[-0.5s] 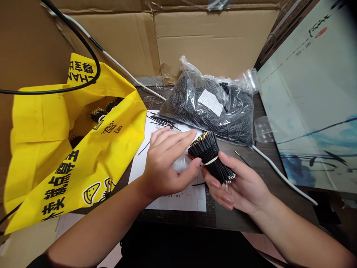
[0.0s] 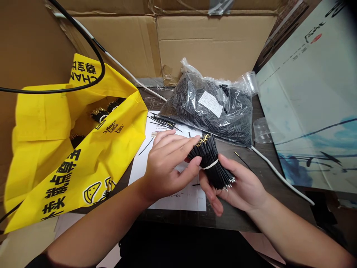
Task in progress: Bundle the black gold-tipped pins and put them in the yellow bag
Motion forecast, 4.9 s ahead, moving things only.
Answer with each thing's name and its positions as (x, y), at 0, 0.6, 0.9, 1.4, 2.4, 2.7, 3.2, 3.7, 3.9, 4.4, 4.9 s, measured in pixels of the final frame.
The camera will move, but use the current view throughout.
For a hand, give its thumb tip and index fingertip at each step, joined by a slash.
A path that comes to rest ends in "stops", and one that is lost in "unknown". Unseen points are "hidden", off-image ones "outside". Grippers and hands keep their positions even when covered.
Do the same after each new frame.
rubber-banded bundle of black gold-tipped pins: (211, 162) (210, 164) (210, 165) (209, 166) (212, 176) (210, 176) (212, 174) (212, 172) (213, 170) (212, 173) (211, 179)
left hand: (198, 159)/(206, 142) (203, 166)/(208, 135) (206, 170)/(209, 140) (202, 162)/(207, 146) (210, 191)/(217, 138) (205, 177)/(215, 145) (203, 173)/(213, 138) (206, 172)/(213, 136) (203, 187)/(197, 121) (205, 180)/(212, 131) (213, 197)/(220, 135)
right hand: (216, 154)/(202, 179) (219, 154)/(196, 167) (218, 153)/(199, 167) (206, 175)/(202, 174) (213, 186)/(208, 192) (211, 186)/(209, 193) (210, 183)/(207, 188) (210, 177)/(208, 183) (214, 171)/(201, 183) (214, 173)/(202, 181) (207, 195)/(207, 194)

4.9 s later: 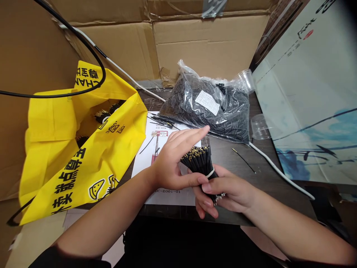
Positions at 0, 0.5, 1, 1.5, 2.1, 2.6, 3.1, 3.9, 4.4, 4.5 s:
rubber-banded bundle of black gold-tipped pins: (205, 172) (205, 172) (205, 172) (206, 171) (211, 176) (209, 174) (208, 178) (194, 166) stops
left hand: (207, 190)/(212, 130) (206, 178)/(218, 139) (204, 173)/(213, 133) (201, 170)/(216, 137) (207, 193)/(211, 129) (206, 178)/(214, 132) (202, 177)/(218, 146) (182, 166)/(194, 129) (202, 172)/(202, 133) (198, 164)/(202, 130)
right hand: (201, 188)/(202, 187) (200, 190)/(203, 190) (202, 190)/(201, 190) (203, 186)/(197, 180) (216, 185)/(207, 191) (205, 184)/(205, 191) (209, 187)/(203, 196) (202, 157)/(189, 179) (200, 159)/(195, 185) (199, 159)/(191, 182)

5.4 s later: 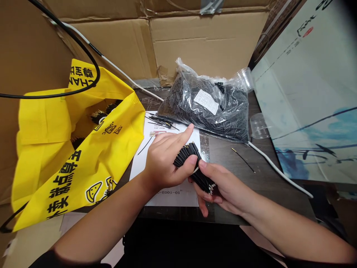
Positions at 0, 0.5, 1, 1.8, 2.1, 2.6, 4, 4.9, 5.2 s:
rubber-banded bundle of black gold-tipped pins: (196, 168) (195, 168) (198, 172) (199, 177) (198, 176) (194, 181) (199, 177) (185, 175) (182, 170)
left hand: (195, 159)/(198, 128) (193, 159)/(197, 133) (203, 185)/(198, 129) (197, 202)/(190, 127) (197, 171)/(202, 137) (194, 177)/(201, 141) (183, 180)/(197, 157) (150, 155)/(190, 135) (133, 149)/(186, 132)
right hand: (198, 161)/(191, 184) (196, 164)/(195, 182) (203, 160)/(196, 190) (204, 161)/(193, 195) (202, 161)/(190, 193) (201, 169)/(189, 198) (203, 176)/(202, 172) (192, 160)/(198, 171) (188, 156)/(194, 167)

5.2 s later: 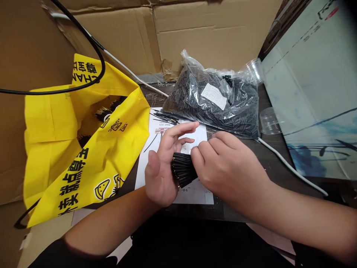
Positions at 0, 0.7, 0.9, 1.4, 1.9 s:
rubber-banded bundle of black gold-tipped pins: (193, 167) (191, 174) (189, 172) (236, 145) (256, 141)
left hand: (144, 146)/(198, 128) (172, 155)/(200, 128) (174, 149)/(201, 121) (214, 160)/(211, 142) (214, 155)/(213, 147)
right hand: (198, 153)/(203, 164) (195, 159)/(194, 169) (198, 156)/(196, 167) (226, 136)/(215, 132) (239, 144)/(248, 135)

